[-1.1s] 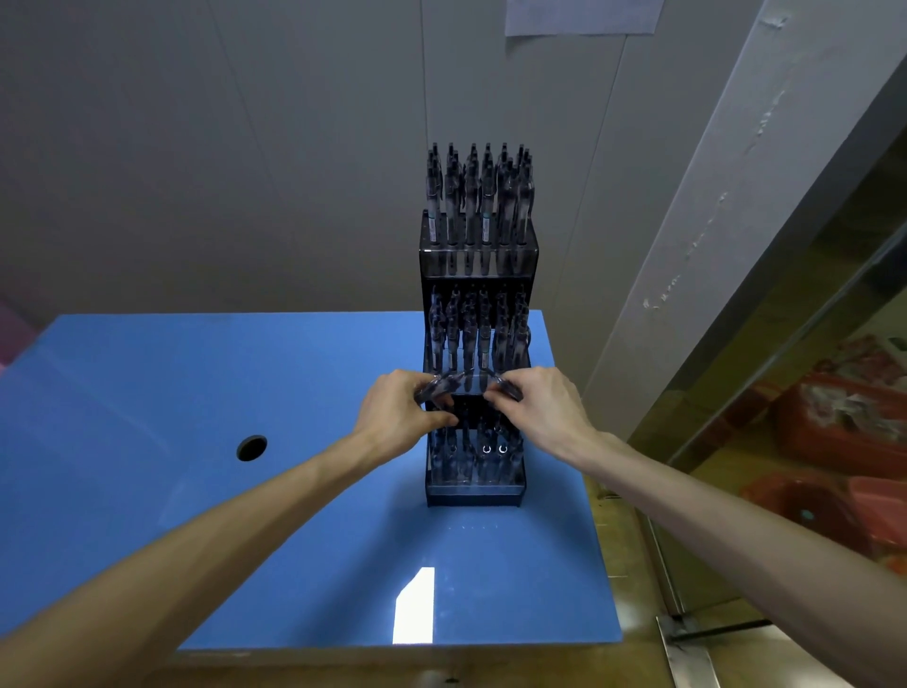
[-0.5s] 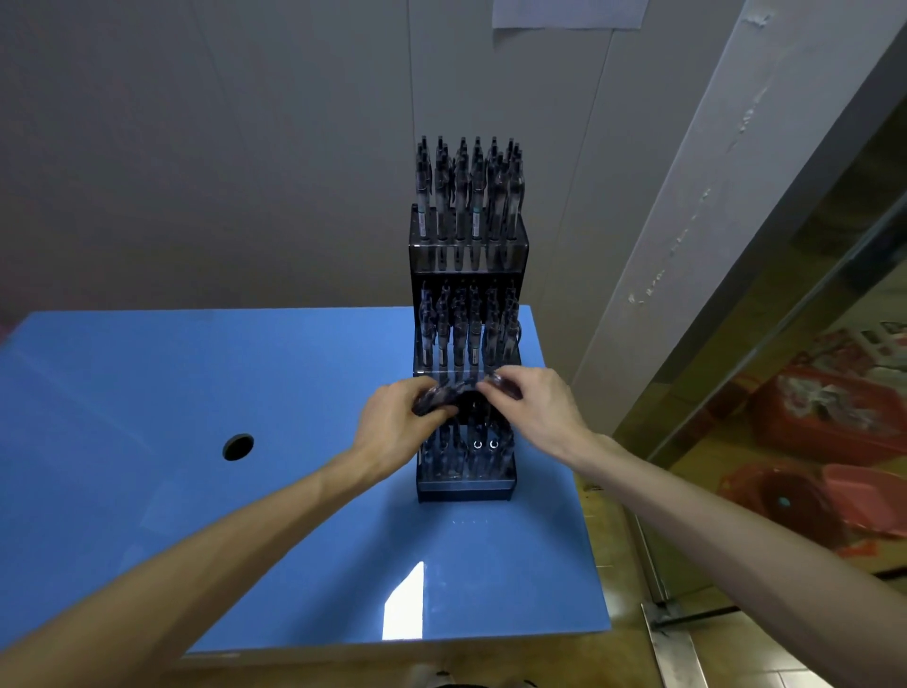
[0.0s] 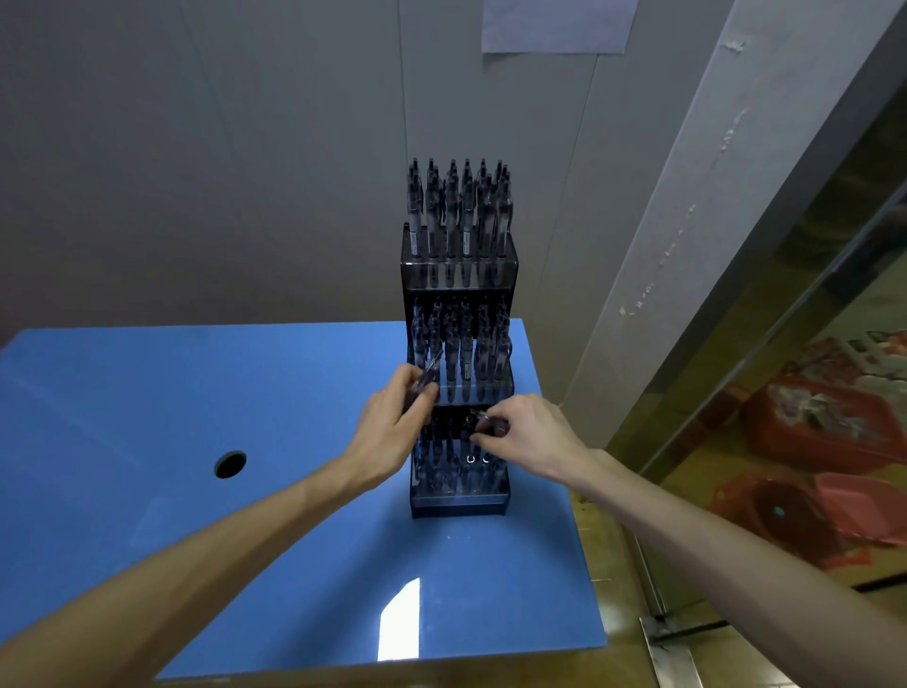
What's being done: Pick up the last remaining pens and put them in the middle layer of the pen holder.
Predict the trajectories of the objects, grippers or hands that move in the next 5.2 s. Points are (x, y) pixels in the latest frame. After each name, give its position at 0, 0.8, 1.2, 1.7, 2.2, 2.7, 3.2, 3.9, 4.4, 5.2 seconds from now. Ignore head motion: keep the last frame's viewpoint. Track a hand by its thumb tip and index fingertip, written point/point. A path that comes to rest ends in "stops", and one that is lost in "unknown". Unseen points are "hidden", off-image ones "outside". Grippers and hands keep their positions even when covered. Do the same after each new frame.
black gel pen: (422, 382) (441, 390) (430, 384) (436, 385) (436, 406) (433, 414) (440, 416) (445, 409) (451, 416) (468, 413)
black gel pen: (489, 423) (524, 399) (511, 405) (545, 376) (530, 396) (509, 405) (494, 419) (487, 427) (484, 429) hidden
left hand: (431, 385)/(424, 399) (454, 391)/(457, 398) (449, 384)/(438, 400) (457, 387)/(443, 405) (450, 413)/(440, 424) (444, 417)/(426, 433) (448, 417)/(432, 433) (447, 416)/(429, 429) (449, 425)/(430, 437) (470, 418)/(457, 384)
right hand: (471, 433)/(492, 438) (504, 401)/(525, 417) (490, 410)/(518, 425) (526, 365)/(539, 396) (539, 357)/(538, 390) (508, 373)/(512, 399) (480, 417)/(488, 411) (486, 421)/(485, 418) (480, 422)/(479, 427) (482, 403)/(479, 398)

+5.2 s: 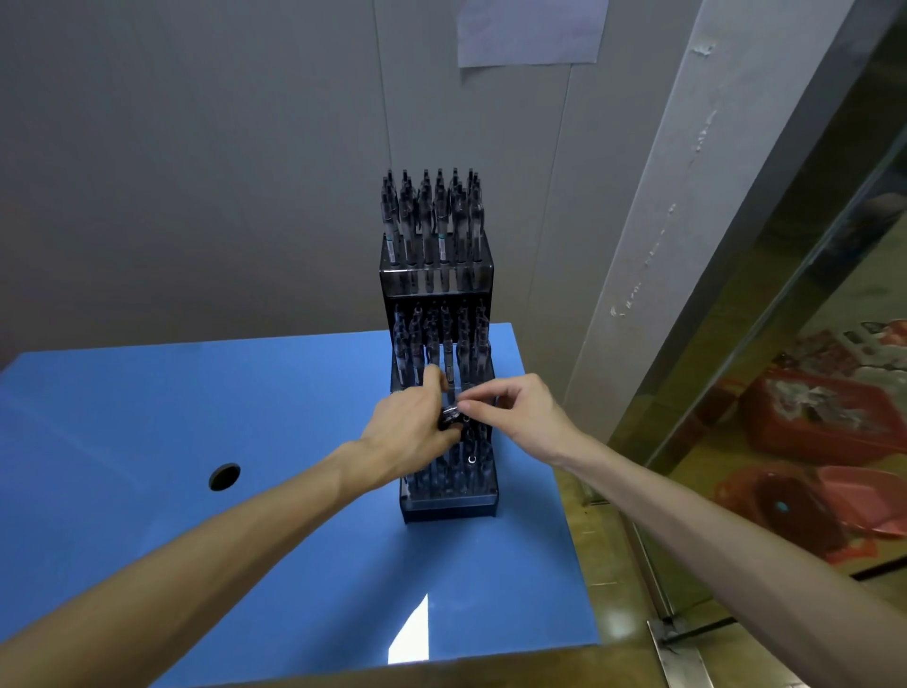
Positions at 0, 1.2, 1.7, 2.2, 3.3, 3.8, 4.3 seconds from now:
left hand: (454, 419)/(440, 387) (417, 439)/(419, 426) (418, 435)/(425, 422) (420, 429)/(426, 422) (421, 425)/(427, 420) (404, 431)/(412, 427) (393, 443)/(398, 432)
right hand: (463, 403)/(460, 399) (488, 403)/(486, 404) (475, 416)/(473, 414) (492, 411)/(490, 403) (478, 408)/(481, 418) (480, 410)/(487, 407) (483, 423)/(493, 444)

